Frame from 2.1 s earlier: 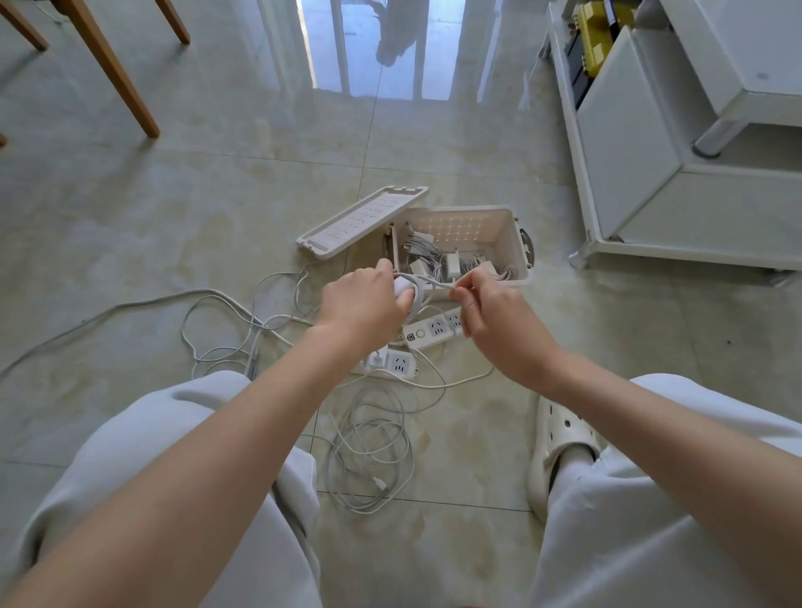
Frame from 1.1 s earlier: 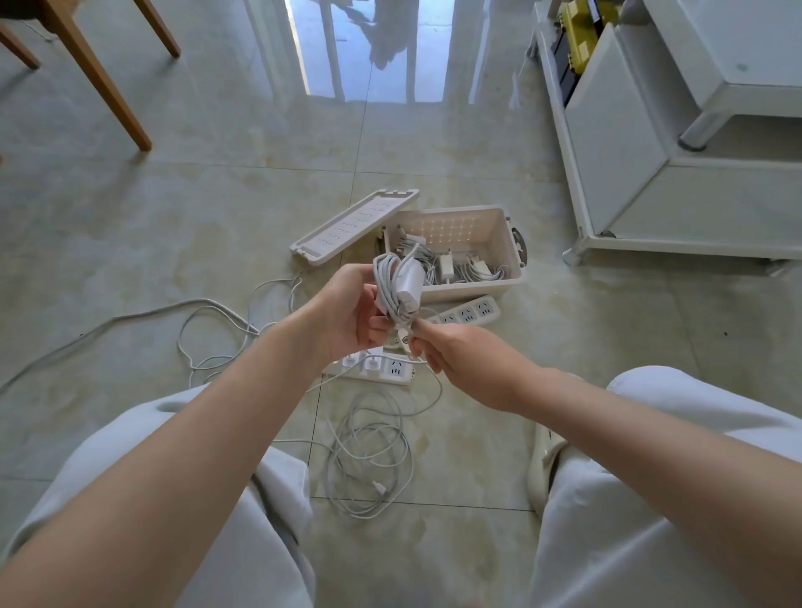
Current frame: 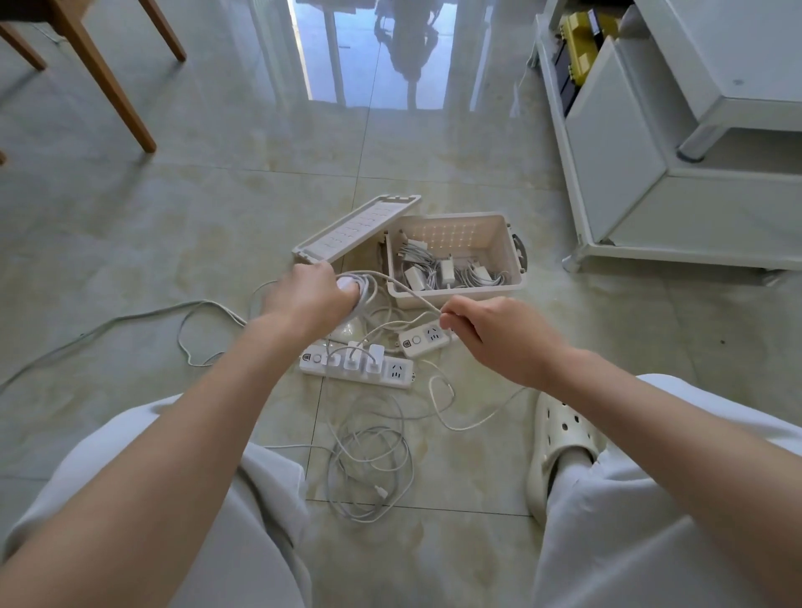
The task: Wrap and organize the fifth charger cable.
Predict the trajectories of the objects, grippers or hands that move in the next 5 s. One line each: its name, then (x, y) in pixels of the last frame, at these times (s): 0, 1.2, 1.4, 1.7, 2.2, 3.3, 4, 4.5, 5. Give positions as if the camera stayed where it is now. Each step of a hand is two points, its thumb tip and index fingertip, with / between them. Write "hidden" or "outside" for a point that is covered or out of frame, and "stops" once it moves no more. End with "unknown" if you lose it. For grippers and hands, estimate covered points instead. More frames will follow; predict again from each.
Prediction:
white charger with cable: (356, 295) (407, 297) (403, 336) (389, 341) (389, 294) (421, 286) (405, 305) (395, 312) (388, 315)
left hand: (347, 276)/(328, 296) (409, 281)/(427, 302) (403, 317)/(400, 350) (389, 324)/(371, 341) (382, 271)/(372, 288) (418, 270)/(441, 285) (391, 286)/(396, 311) (384, 293)/(371, 308) (373, 297)/(360, 313)
right hand: (443, 310)/(448, 316) (434, 337)/(440, 352) (450, 325)/(455, 341) (438, 326)/(448, 337) (421, 342)/(403, 330) (442, 332)/(449, 356) (448, 307)/(487, 317) (456, 305)/(505, 331) (446, 294)/(452, 311)

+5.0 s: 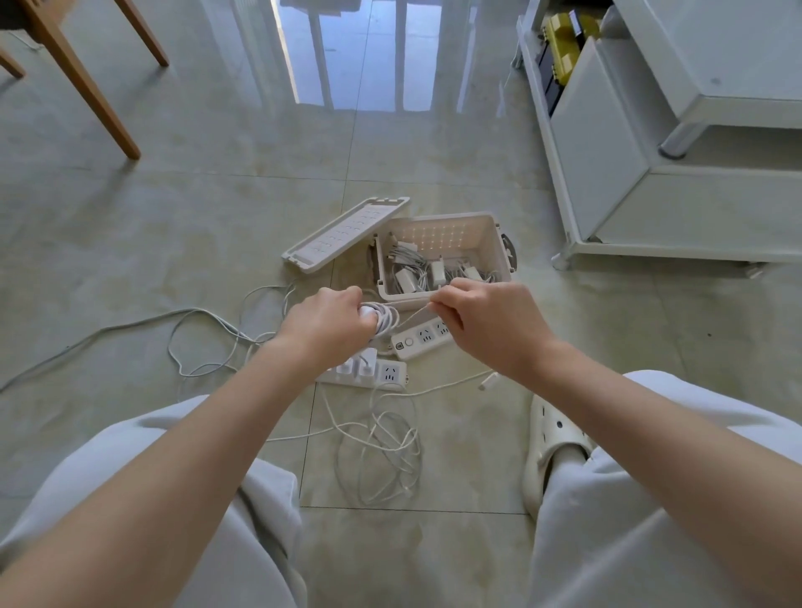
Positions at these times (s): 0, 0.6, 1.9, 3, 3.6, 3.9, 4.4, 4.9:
white charger with cable: (378, 320) (403, 301) (377, 347) (363, 278) (373, 291) (391, 291) (421, 315) (414, 300)
left hand: (362, 302)/(350, 318) (396, 291)/(412, 312) (374, 328)/(357, 345) (356, 279)/(381, 273) (363, 282)/(385, 297) (379, 272)/(379, 295) (417, 317)/(413, 303) (428, 307)/(390, 290)
right hand: (436, 297)/(442, 313) (392, 364)/(377, 347) (432, 313)/(443, 324) (401, 358)/(400, 374) (408, 360)/(399, 362) (412, 345)/(403, 306) (429, 297)/(430, 302) (432, 292)/(421, 304)

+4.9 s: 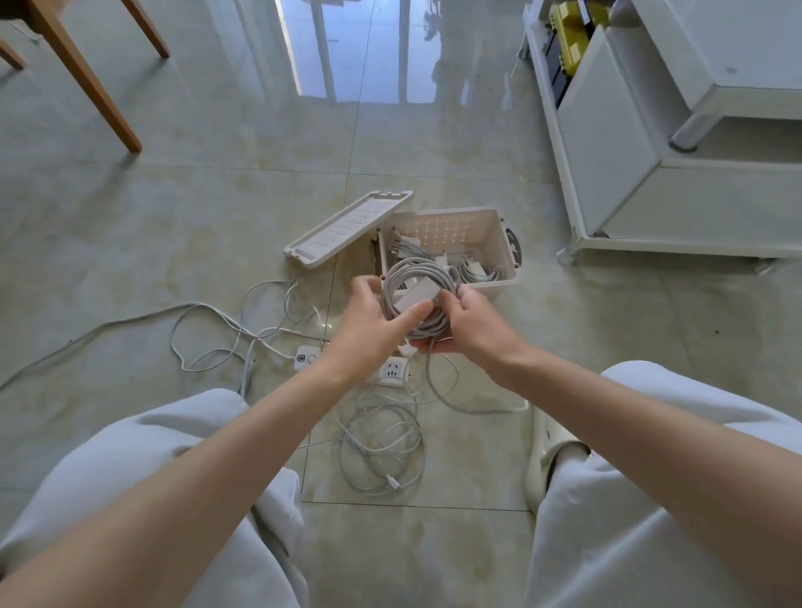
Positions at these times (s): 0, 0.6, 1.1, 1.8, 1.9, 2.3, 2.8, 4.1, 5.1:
white charger with cable: (417, 297) (413, 314) (405, 371) (388, 310) (388, 315) (407, 342) (398, 338) (414, 321) (406, 324)
left hand: (431, 304)/(393, 287) (419, 280)/(405, 306) (418, 336)/(409, 343) (377, 268)/(388, 289) (380, 272)/(391, 291) (410, 297)/(420, 316) (396, 293)/(393, 321) (407, 279)/(426, 293) (395, 282)/(411, 306)
right hand: (436, 288)/(425, 301) (425, 311)/(415, 319) (414, 344)/(420, 337) (498, 321)/(488, 322) (490, 309)/(495, 317) (468, 264)/(454, 305) (462, 293)/(457, 297) (426, 323)/(409, 328) (457, 304)/(452, 310)

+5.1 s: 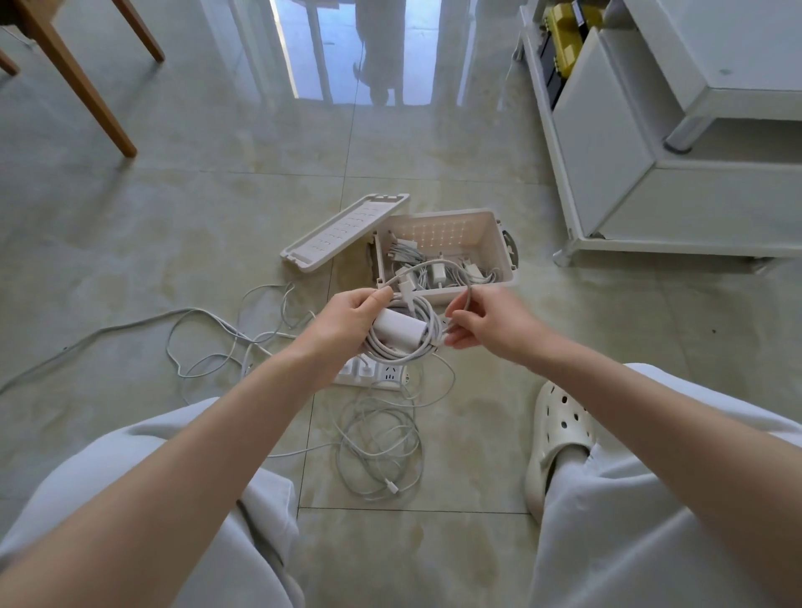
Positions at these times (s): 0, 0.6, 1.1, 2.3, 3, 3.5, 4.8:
white charger with cable: (402, 328) (400, 340) (389, 357) (409, 359) (430, 348) (418, 336) (401, 352)
left hand: (391, 287)/(407, 311) (392, 295)/(396, 323) (390, 317)/(382, 338) (414, 318)/(413, 333) (425, 301)/(425, 322) (406, 294)/(407, 317) (391, 308)/(388, 330)
right hand: (453, 308)/(448, 314) (414, 321)/(412, 310) (416, 290)/(417, 305) (477, 306)/(465, 310) (440, 328)/(417, 322) (443, 325)/(439, 339) (427, 344)/(429, 340)

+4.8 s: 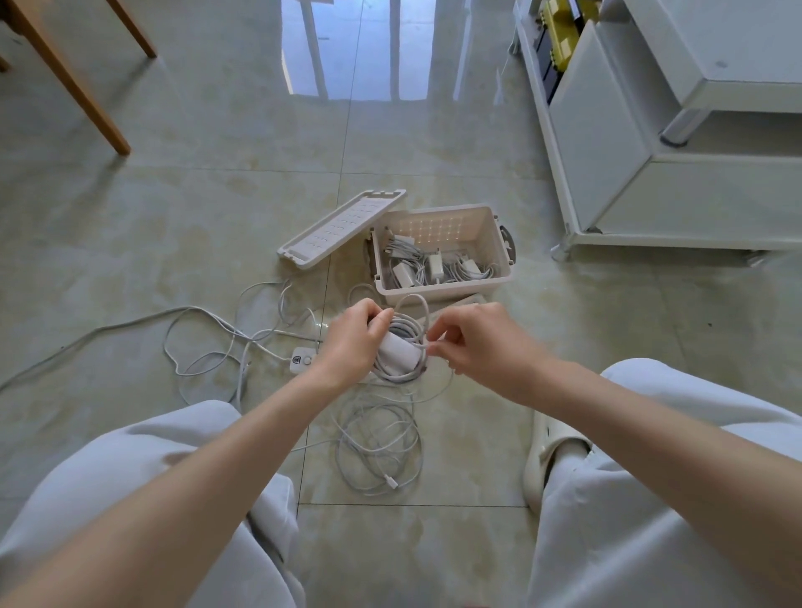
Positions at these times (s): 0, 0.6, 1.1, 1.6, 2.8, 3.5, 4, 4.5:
white charger with cable: (399, 349) (370, 347) (383, 365) (382, 367) (393, 341) (399, 342) (387, 327) (394, 324)
left hand: (388, 305)/(385, 327) (355, 304)/(351, 320) (375, 323)/(368, 339) (379, 324)/(371, 344) (383, 303)/(381, 324) (390, 307)/(391, 325) (371, 286)/(384, 302) (381, 291)/(378, 305)
right hand: (424, 340)/(426, 336) (436, 357)/(435, 362) (461, 368)/(443, 366) (451, 362)/(447, 357) (423, 324)/(416, 332) (419, 332)/(410, 336) (414, 319)/(401, 319) (419, 303)/(411, 300)

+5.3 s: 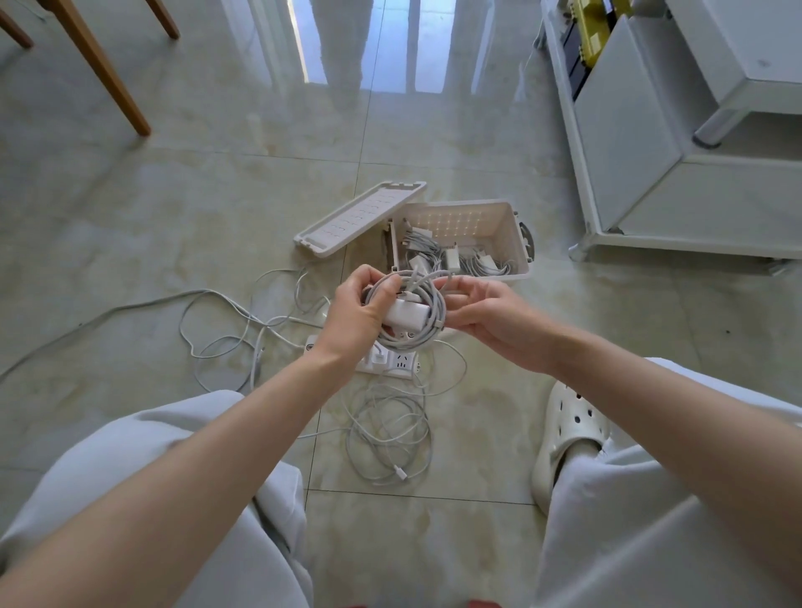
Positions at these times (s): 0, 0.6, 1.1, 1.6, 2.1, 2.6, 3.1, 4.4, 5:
white charger with cable: (406, 312) (422, 322) (422, 317) (415, 331) (404, 310) (441, 310) (416, 291) (422, 287) (433, 301)
left hand: (395, 275)/(391, 293) (417, 286)/(411, 305) (409, 278)/(407, 297) (422, 292)/(406, 310) (402, 274)/(398, 296) (442, 286)/(423, 293) (415, 263)/(397, 256) (410, 239)/(408, 253) (452, 268)/(433, 262)
right hand: (440, 324)/(421, 293) (439, 303)/(433, 297) (457, 306)/(437, 289) (431, 322)/(425, 315) (438, 273)/(437, 277) (488, 237)/(478, 248) (425, 266)/(416, 240) (433, 212)/(437, 224) (440, 253)/(437, 271)

